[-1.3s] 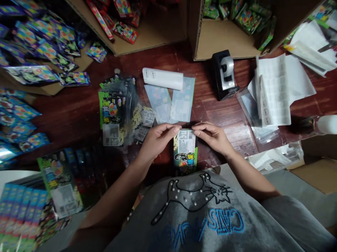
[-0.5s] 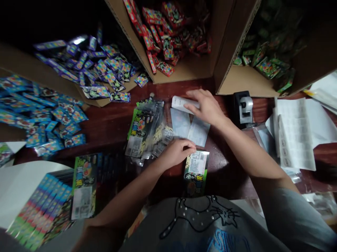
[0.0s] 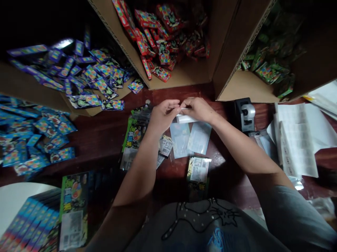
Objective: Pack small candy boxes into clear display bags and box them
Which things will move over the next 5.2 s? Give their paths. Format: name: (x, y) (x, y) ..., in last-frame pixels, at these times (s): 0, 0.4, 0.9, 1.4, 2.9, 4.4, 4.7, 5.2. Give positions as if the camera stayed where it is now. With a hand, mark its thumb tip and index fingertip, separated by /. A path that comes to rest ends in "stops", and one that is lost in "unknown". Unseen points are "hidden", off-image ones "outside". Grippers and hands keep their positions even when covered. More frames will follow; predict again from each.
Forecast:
filled candy display bag: (198, 176) (198, 176) (198, 176) (198, 176) (202, 185) (205, 191) (207, 192) (207, 194)
rolled white sticker sheet: (190, 116) (200, 122) (199, 123) (205, 126) stops
left hand: (179, 108)/(179, 103) (186, 111)/(185, 113) (184, 113)/(184, 116) (188, 116)/(187, 119) (207, 172)/(205, 168) (205, 174)/(203, 171) (211, 176)/(205, 173) (212, 185)/(206, 177)
right hand: (179, 112)/(180, 113) (188, 113)/(188, 104) (197, 107)/(197, 109) (200, 113)/(199, 112) (211, 169)/(208, 149) (221, 182)/(233, 153) (220, 176)/(228, 148) (224, 181)/(230, 153)

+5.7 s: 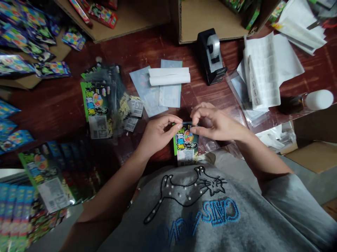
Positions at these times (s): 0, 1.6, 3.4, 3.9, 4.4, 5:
filled candy display bag: (186, 143) (47, 205) (132, 140) (92, 153) outside outside
stack of filled candy bags: (61, 174) (94, 197) (146, 153) (120, 159) outside outside
printed display box with candy packs: (18, 213) (18, 213) (18, 213) (18, 213) (23, 198) (31, 197)
left hand: (182, 125)/(182, 125) (70, 215)/(83, 198) (145, 176)/(105, 143) outside outside outside
right hand: (192, 129)/(196, 125) (50, 189)/(60, 174) (162, 167)/(159, 118) (136, 159)/(68, 152) outside outside

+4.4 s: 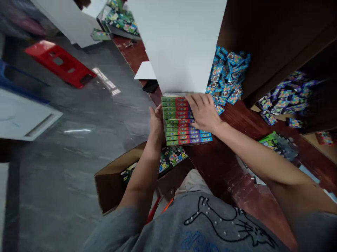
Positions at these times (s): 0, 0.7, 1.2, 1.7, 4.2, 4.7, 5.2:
filled candy display bag: (183, 100) (184, 104) (186, 108) hidden hidden hidden hidden
stack of filled candy bags: (184, 110) (186, 114) (188, 117) hidden hidden hidden hidden
printed display box with candy packs: (186, 122) (188, 127) (195, 130) (194, 130) (225, 151) hidden hidden
left hand: (149, 105)/(166, 104) (155, 107)/(168, 101) (171, 110)/(166, 103) (170, 102)/(178, 112) unknown
right hand: (188, 120)/(184, 94) (181, 131)/(179, 101) (185, 119)/(191, 105) (214, 98)/(206, 96) outside outside outside

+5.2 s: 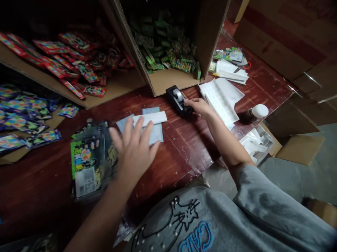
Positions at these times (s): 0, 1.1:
left hand: (157, 142)/(151, 125) outside
right hand: (182, 98)/(185, 104) (101, 213)/(93, 202)

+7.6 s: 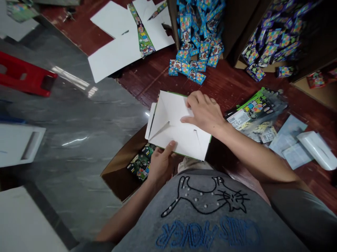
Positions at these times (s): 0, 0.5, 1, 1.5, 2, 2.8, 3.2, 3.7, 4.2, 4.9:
empty white-lined display box: (180, 126) (125, 108) (149, 99) (159, 95) stops
empty clear printed bag: hidden hidden hidden (249, 111) (246, 134) (238, 121) (241, 130) (215, 121) stops
blue candy box: hidden hidden hidden hidden hidden hidden hidden hidden (270, 144) (261, 164)
purple candy box: hidden hidden hidden hidden hidden hidden hidden hidden (279, 157) (279, 176)
right hand: (183, 119)/(187, 105) (173, 131)/(178, 108) (224, 131)/(240, 111) (242, 130)/(236, 129) (263, 127)/(264, 114) (251, 117)/(246, 119) (249, 123)/(247, 125) (251, 76)/(259, 62) (274, 156)/(280, 150) (273, 185)/(284, 166)

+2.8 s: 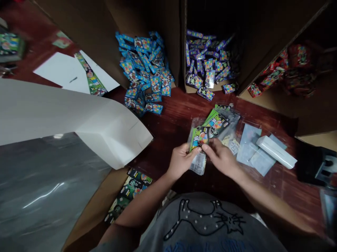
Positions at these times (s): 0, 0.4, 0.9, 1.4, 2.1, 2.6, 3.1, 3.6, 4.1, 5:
empty clear printed bag: (199, 146) (208, 151) (181, 148) stops
blue candy box: hidden hidden hidden (232, 163) (237, 179) (235, 176) stops
purple candy box: hidden hidden hidden (248, 170) (255, 188) (251, 183) stops
red candy box: hidden hidden hidden hidden hidden hidden hidden hidden (291, 159) (294, 234)
red candy box: hidden hidden hidden hidden hidden hidden hidden hidden (299, 174) (292, 200)
green candy box: hidden hidden hidden hidden hidden hidden hidden hidden outside (299, 236)
green candy box: hidden hidden hidden hidden hidden hidden hidden hidden outside (327, 216)
left hand: (201, 147)/(197, 152) (192, 126)/(187, 115) (170, 94)/(170, 79) (234, 177)/(239, 150) (235, 191)/(248, 170) (257, 155)/(271, 140) (307, 81)/(309, 48) (293, 82)/(305, 72) (277, 162)/(303, 159) (290, 224)/(293, 216)
right hand: (205, 143)/(206, 141) (212, 143)/(213, 143) (204, 98)/(207, 85) (242, 172)/(248, 160) (252, 201)/(256, 175) (328, 182)/outside outside outside outside (284, 237)/(299, 217)

